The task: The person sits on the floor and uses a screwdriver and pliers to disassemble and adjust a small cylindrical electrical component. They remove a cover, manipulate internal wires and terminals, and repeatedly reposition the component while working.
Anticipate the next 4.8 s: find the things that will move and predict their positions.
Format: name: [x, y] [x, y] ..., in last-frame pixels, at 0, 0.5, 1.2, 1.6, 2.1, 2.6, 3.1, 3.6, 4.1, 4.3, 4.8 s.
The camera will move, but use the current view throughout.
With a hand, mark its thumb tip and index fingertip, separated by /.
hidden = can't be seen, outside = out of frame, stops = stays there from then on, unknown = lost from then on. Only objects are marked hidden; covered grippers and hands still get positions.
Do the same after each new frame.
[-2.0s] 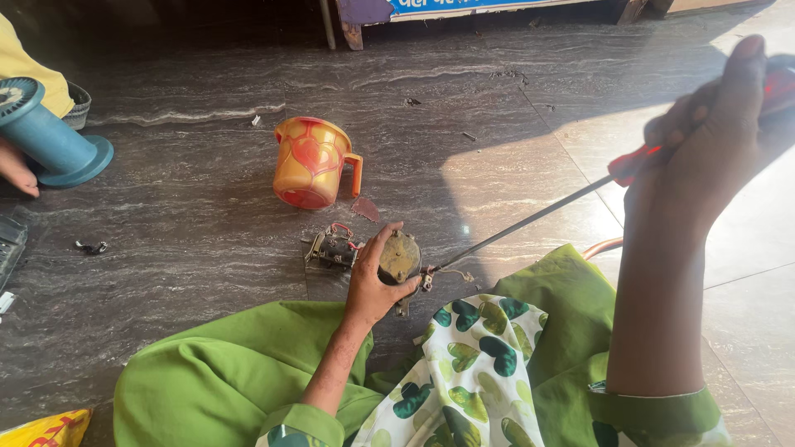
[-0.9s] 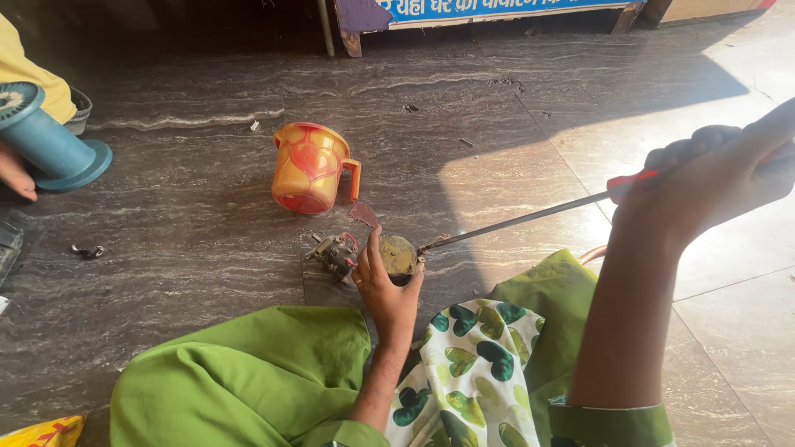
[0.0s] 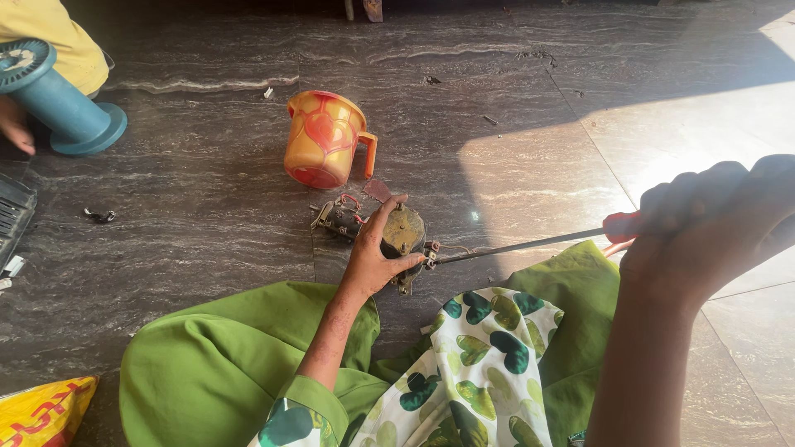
red-handled screwdriver: [619, 227] [617, 225] [606, 212] [612, 198] [599, 220] [571, 181] [582, 175] [553, 176] [531, 218] [535, 225] [569, 201]
left hand: [422, 259]/[403, 197] [423, 259]/[404, 197] [424, 263]/[410, 197] [424, 262]/[411, 198] [424, 262]/[411, 197] [424, 261]/[410, 197] [424, 259]/[408, 196] [419, 256]/[403, 195] [415, 261]/[402, 198] [413, 263]/[405, 200] [424, 255]/[387, 209]
right hand: outside/[731, 197] [776, 159]/[730, 188] [780, 139]/[718, 175] [767, 145]/[726, 143] outside/[716, 201] [645, 148]/[692, 76] [641, 149]/[702, 62] [611, 148]/[658, 49] [567, 187]/[602, 155] [588, 216]/[623, 173] [703, 104]/[661, 150]

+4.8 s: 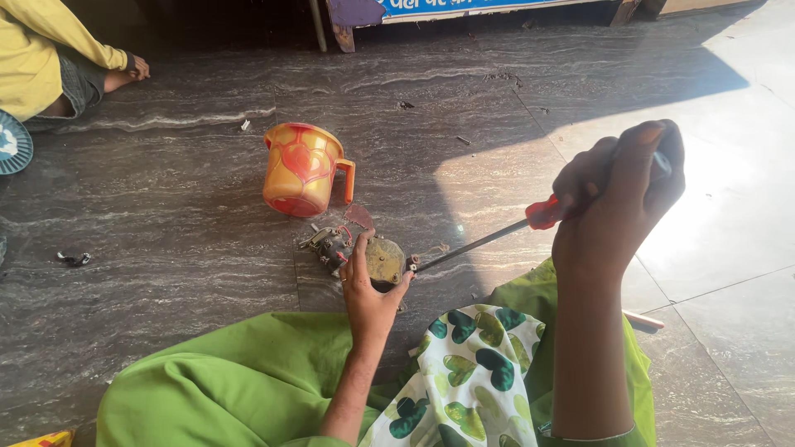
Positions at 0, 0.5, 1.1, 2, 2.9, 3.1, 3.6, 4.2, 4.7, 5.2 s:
red-handled screwdriver: [540, 216] [537, 209] [570, 208] [502, 252] [513, 271] [514, 271] [600, 284] [531, 328] [481, 371] [456, 396]
black cylindrical electrical component with wired assembly: [380, 263] [378, 254] [379, 251] [382, 252] [385, 244] [389, 244] [394, 242] [394, 240] [393, 236] [394, 232]
left hand: [409, 276]/[369, 232] [403, 278]/[380, 218] [408, 268]/[374, 217] [383, 269]/[355, 218] [380, 274]/[406, 286] [383, 273]/[409, 279] [391, 272]/[414, 271] [390, 268]/[412, 268] [390, 263]/[407, 261] [393, 260]/[408, 257]
right hand: [651, 121]/[619, 163] [589, 194]/[632, 125] [600, 167]/[659, 164] [509, 217]/[527, 218] [531, 272]/[545, 258] [532, 273]/[552, 250] [583, 312]/[613, 279] [535, 376]/[553, 326] outside/[528, 396] [459, 431]/[482, 434]

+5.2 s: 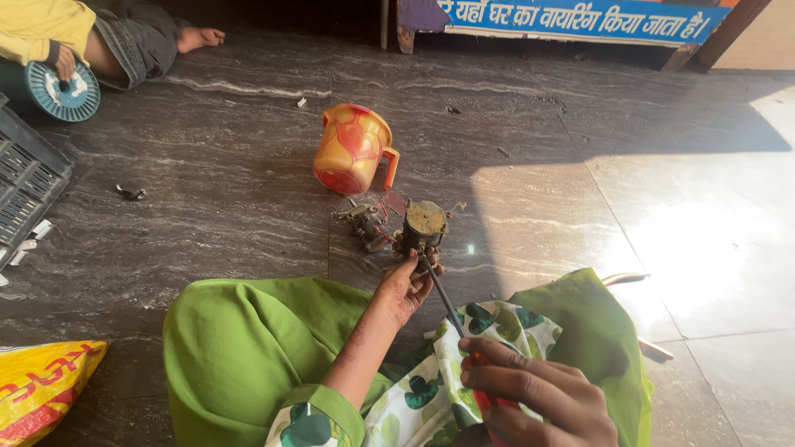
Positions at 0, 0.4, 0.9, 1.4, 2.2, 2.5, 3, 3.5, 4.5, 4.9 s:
red-handled screwdriver: [476, 360] [608, 315] [524, 250] [507, 233] stops
black cylindrical electrical component with wired assembly: [420, 226] [423, 231] [421, 241] [425, 249] [425, 249] [435, 253] [422, 246] [415, 238] [424, 242] [425, 242]
left hand: [414, 252]/[429, 252] [415, 254]/[430, 258] [402, 262]/[412, 272] [376, 261]/[376, 268] [364, 262]/[384, 267] [402, 274]/[407, 292] [413, 227]/[414, 198] [425, 243]/[402, 209] [431, 245]/[413, 212] [430, 245]/[413, 212]
right hand: [469, 397]/[493, 398] [565, 327]/[569, 305] [509, 277]/[488, 265] [411, 272]/[452, 207] [427, 269]/[450, 217] [458, 265]/[447, 219] [448, 256]/[442, 221] [444, 246]/[454, 237] [452, 284]/[444, 272] [446, 273]/[455, 266]

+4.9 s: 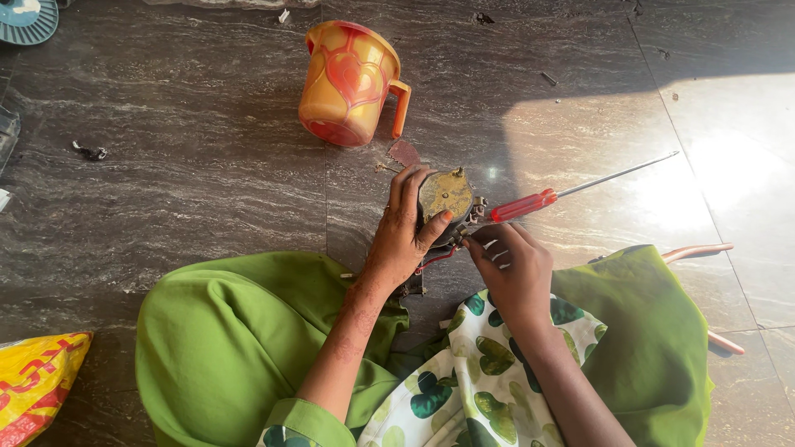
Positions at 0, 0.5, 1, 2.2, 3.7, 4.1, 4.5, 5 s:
black cylindrical electrical component with wired assembly: [443, 207] [441, 207] [441, 207] [434, 204] [416, 218] [429, 214] [432, 206] [431, 206]
left hand: [450, 214]/[429, 168] [450, 214]/[426, 168] [449, 214]/[427, 167] [436, 212]/[416, 167] [422, 227]/[401, 178] [437, 219]/[415, 174] [437, 208]/[416, 166] [436, 210]/[415, 168]
right hand: [469, 243]/[479, 234] [466, 244]/[478, 228] [473, 241]/[484, 223] [469, 247]/[464, 221] [438, 250]/[456, 247] [453, 249]/[459, 241] [460, 250]/[466, 231] [455, 244]/[469, 236]

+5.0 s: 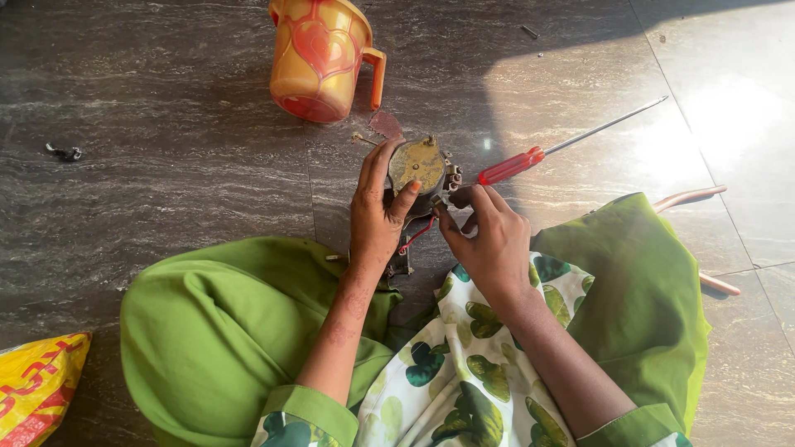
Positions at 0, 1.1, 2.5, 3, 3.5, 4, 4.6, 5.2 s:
left hand: [421, 179]/[397, 138] [427, 193]/[403, 140] [423, 196]/[399, 145] [421, 195]/[397, 146] [418, 194]/[398, 146] [416, 194]/[396, 146] [421, 193]/[399, 146] [421, 188]/[401, 143]
right hand: [444, 213]/[458, 203] [447, 218]/[465, 197] [443, 228]/[460, 209] [451, 230]/[446, 211] [440, 223]/[451, 212] [442, 222]/[457, 211] [448, 234]/[448, 213] [436, 211]/[456, 213]

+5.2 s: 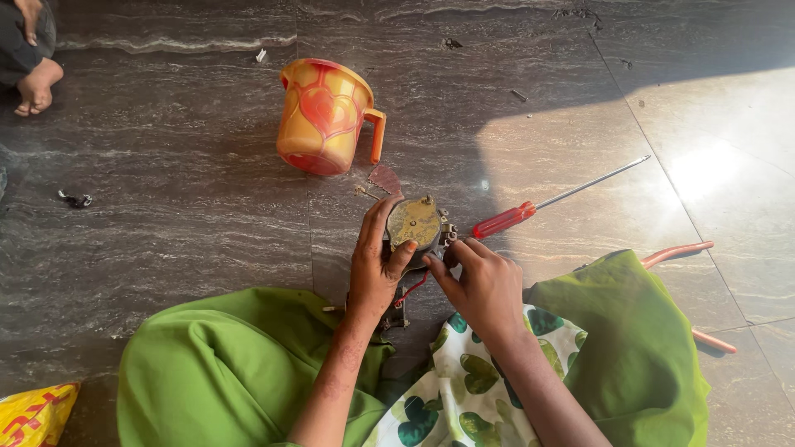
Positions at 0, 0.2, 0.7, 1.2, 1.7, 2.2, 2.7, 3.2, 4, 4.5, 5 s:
right hand: [432, 261]/[452, 263] [441, 276]/[445, 262] [444, 270]/[450, 263] [446, 269]/[449, 259] [439, 267]/[453, 267] [434, 262]/[454, 273] [445, 272]/[448, 259] [445, 269]/[457, 265] [456, 270]/[468, 254] [452, 277]/[454, 262] [448, 268]/[464, 258]

